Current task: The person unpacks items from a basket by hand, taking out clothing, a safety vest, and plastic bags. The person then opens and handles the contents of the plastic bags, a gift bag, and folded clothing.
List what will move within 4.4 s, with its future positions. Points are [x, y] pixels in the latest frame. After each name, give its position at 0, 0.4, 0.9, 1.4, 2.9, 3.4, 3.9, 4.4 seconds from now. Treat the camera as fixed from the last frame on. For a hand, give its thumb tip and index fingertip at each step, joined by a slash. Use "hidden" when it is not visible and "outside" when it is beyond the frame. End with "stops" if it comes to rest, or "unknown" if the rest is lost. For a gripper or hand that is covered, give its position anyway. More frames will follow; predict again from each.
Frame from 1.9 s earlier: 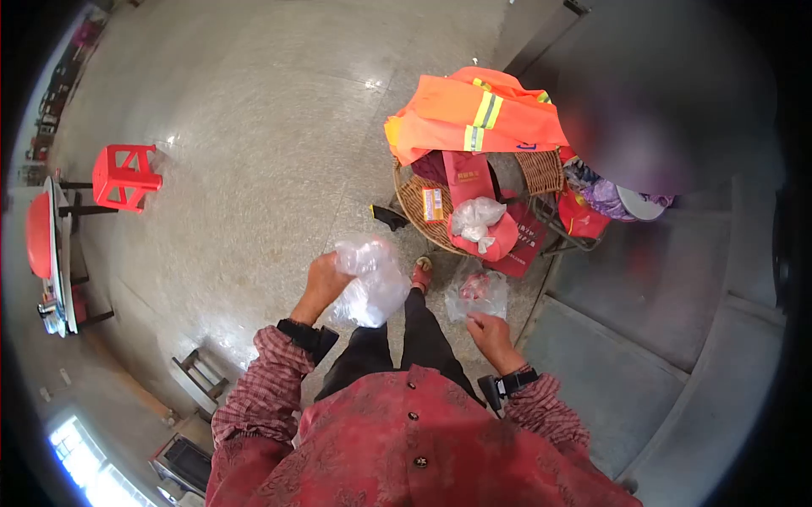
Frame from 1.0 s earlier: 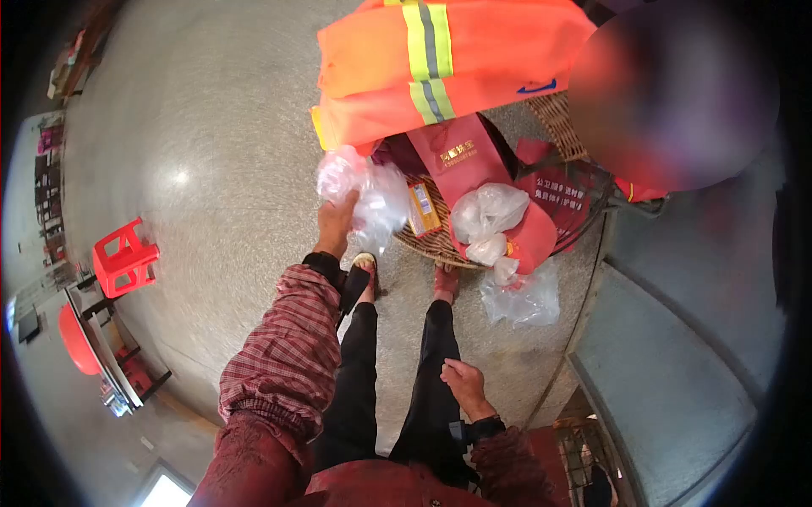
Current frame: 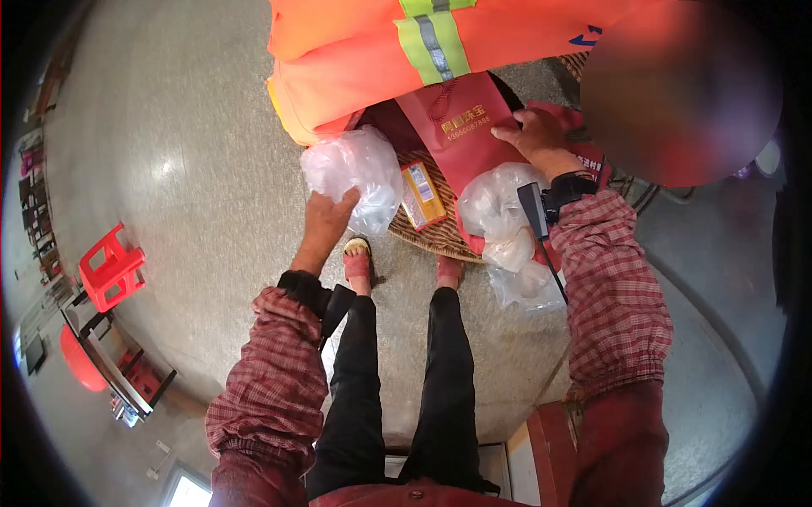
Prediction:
crumpled white plastic bag: [354, 175] [339, 182] stops
red paper gift bag with gold lettering: [463, 124] [498, 120] [570, 122] [560, 132] [496, 135] stops
translucent plastic carrier bag: [500, 209] [500, 209] [500, 209] [509, 218] [404, 353] [380, 346] [386, 354] [358, 328]
left hand: [363, 192]/[347, 179] [341, 221]/[319, 204] [360, 255]/[331, 237] [520, 263]/[489, 223] [369, 358]/[360, 322] [357, 338]/[361, 310] [337, 316]/[356, 308] [321, 311]/[340, 299]
right hand: [501, 131]/[521, 118] [549, 133]/[551, 136] [617, 161]/[618, 160] [597, 180]/[601, 177] [434, 367]/[429, 348] [424, 376]/[424, 346] [430, 353]/[425, 350] [382, 393]/[385, 364]

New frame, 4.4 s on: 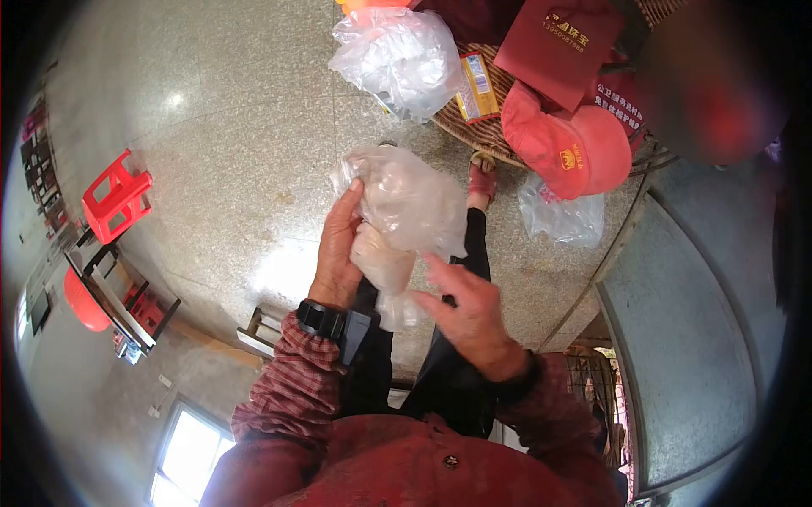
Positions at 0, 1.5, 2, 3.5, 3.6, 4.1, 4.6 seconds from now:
translucent plastic carrier bag: [401, 215] [414, 220] [416, 230] [448, 258] [447, 247] [455, 261] [428, 339]
left hand: [366, 183]/[386, 175] [390, 199]/[372, 177] [402, 220]/[382, 181] [429, 294]/[432, 268] [432, 290]/[437, 263] [439, 318]/[434, 307] [404, 442]/[409, 416]
right hand: [428, 291]/[435, 254] [470, 293]/[468, 280] [453, 313]/[447, 314] [431, 317]/[429, 325] [434, 314]/[431, 321] [461, 301]/[448, 296] [471, 362]/[454, 345]

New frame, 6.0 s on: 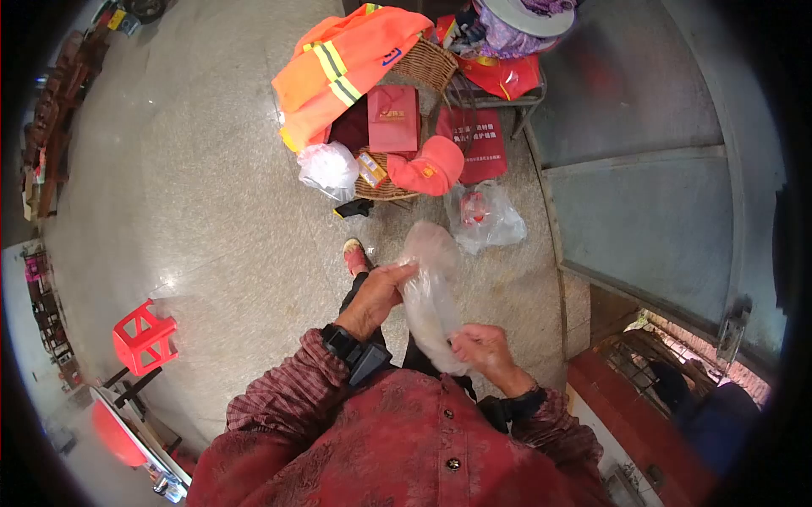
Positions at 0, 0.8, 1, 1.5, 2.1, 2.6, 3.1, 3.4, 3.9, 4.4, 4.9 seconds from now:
translucent plastic carrier bag: [431, 292] [460, 299] [469, 301] [496, 310] [516, 286] [486, 296] [462, 299] [477, 316] [516, 316] [526, 331] [544, 346]
left hand: [417, 262]/[426, 267] [435, 286]/[409, 256] [461, 347]/[465, 286] [446, 310]/[442, 303] [521, 333]/[521, 329] [488, 342]/[485, 334] [454, 341]/[450, 333] [408, 317]/[412, 323] [504, 332]/[494, 300] [422, 319]/[432, 315] [413, 345]/[425, 340]
right hand: [461, 338]/[458, 344] [526, 324]/[512, 326] [512, 314]/[496, 315] [598, 312]/[591, 309] [526, 312]/[521, 293] [502, 321]/[485, 316] [485, 313]/[471, 304] [526, 313]/[516, 315] [513, 340]/[508, 349] [645, 323]/[636, 307] [667, 356]/[664, 327]

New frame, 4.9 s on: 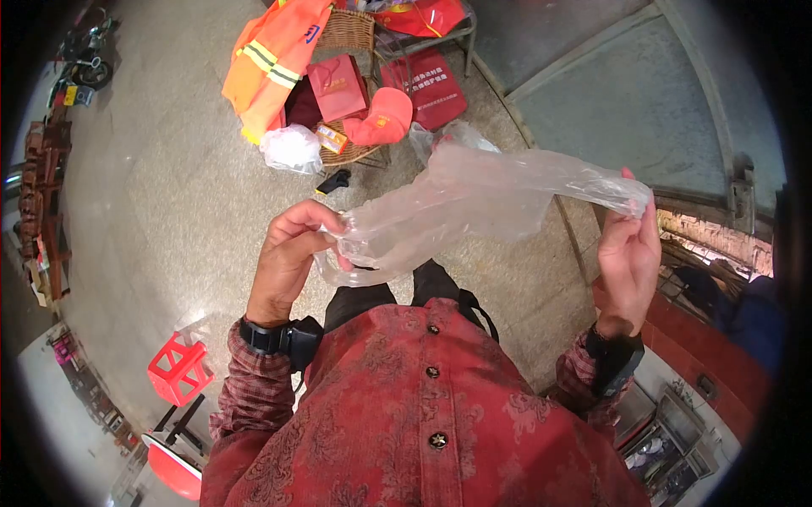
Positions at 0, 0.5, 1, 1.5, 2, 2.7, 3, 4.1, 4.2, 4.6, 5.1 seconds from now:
translucent plastic carrier bag: [469, 203] [459, 243] [388, 271] [343, 254] [369, 252] [383, 218] [398, 246] [431, 193] [433, 196] [419, 213] [418, 217]
left hand: [334, 235]/[341, 226] [334, 269]/[343, 253] [318, 258]/[324, 247] [289, 222]/[298, 212] [316, 210]/[323, 205] [375, 225]/[378, 168] [346, 220]/[354, 179] [354, 191]/[362, 179] [384, 207]/[391, 194] [366, 197]/[372, 180] [389, 219]/[398, 201]
right hand: [652, 201]/[634, 170] [645, 228]/[621, 195] [404, 286]/[395, 261] [386, 251]/[377, 211] [432, 236]/[426, 222] [406, 231]/[392, 244] [433, 238]/[418, 254] [403, 241]/[398, 235] [393, 217]/[388, 203] [400, 209]/[393, 190] [401, 213]/[397, 196]

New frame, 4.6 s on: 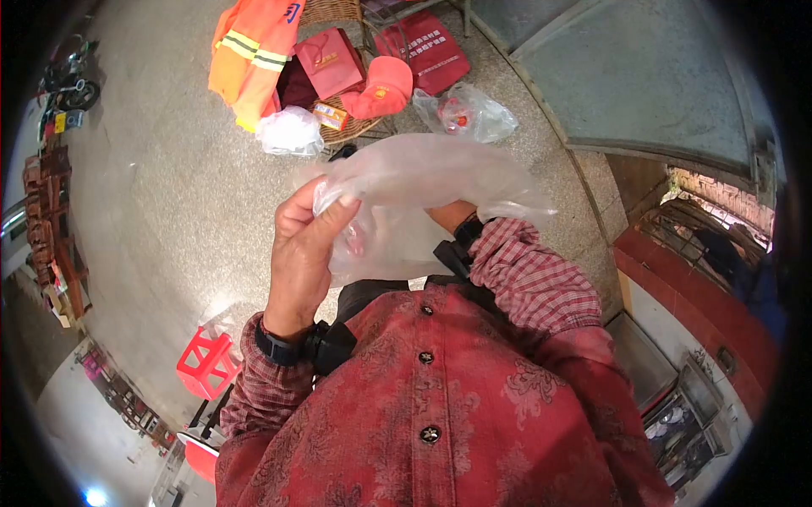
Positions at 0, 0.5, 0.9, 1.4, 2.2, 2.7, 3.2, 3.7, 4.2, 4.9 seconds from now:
translucent plastic carrier bag: [425, 196] [425, 199] [397, 183] [419, 190] [433, 161] [426, 153] [416, 144] [415, 162] [377, 196] [367, 202]
small clear packet of seeds: hidden hidden hidden [422, 226] [399, 253] [408, 251] [400, 250] [399, 254] [419, 221] [350, 210]
left hand: [357, 194]/[363, 171] [385, 219]/[395, 194] [300, 173]/[310, 159] [345, 192]/[358, 183] [366, 231]/[377, 185] [376, 243]/[374, 182] [383, 241]/[374, 177] [364, 227]/[362, 183] [291, 210]/[309, 193] [251, 217]/[281, 190]
right hand: [406, 189]/[396, 169] [409, 191]/[403, 173] [409, 189]/[402, 170] [462, 238]/[442, 228] [446, 265]/[437, 258] [450, 246]/[440, 239] [426, 268]/[419, 229] [433, 254]/[421, 246] [453, 210]/[452, 204] [374, 205]/[375, 188]

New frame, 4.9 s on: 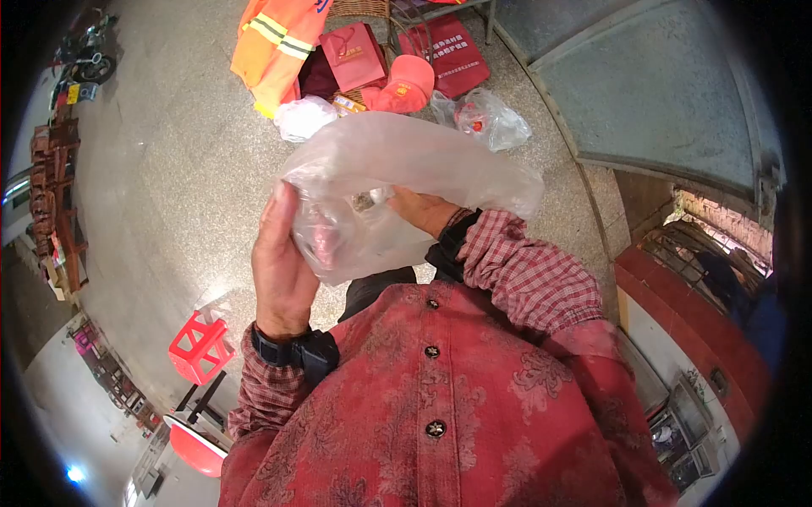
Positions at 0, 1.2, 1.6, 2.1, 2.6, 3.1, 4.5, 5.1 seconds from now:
translucent plastic carrier bag: [393, 190] [389, 175] [402, 167] [367, 185] [374, 185] [368, 201] [398, 220] [420, 226]
small clear packet of seeds: [370, 199] [392, 223] [387, 219] [380, 206] [379, 210] [444, 202] hidden hidden
left hand: [283, 189]/[315, 166] [377, 225]/[367, 170] [365, 219]/[357, 165] [350, 218]/[346, 174] [367, 229]/[354, 179] [325, 218]/[328, 189] [315, 240]/[325, 208] [359, 264]/[370, 244]
right hand: [395, 196]/[397, 179] [424, 238]/[409, 240] [430, 217]/[412, 216] [443, 214]/[437, 187] [437, 210]/[434, 190] [482, 203]/[484, 186] [405, 230]/[396, 211] [470, 265]/[460, 254]

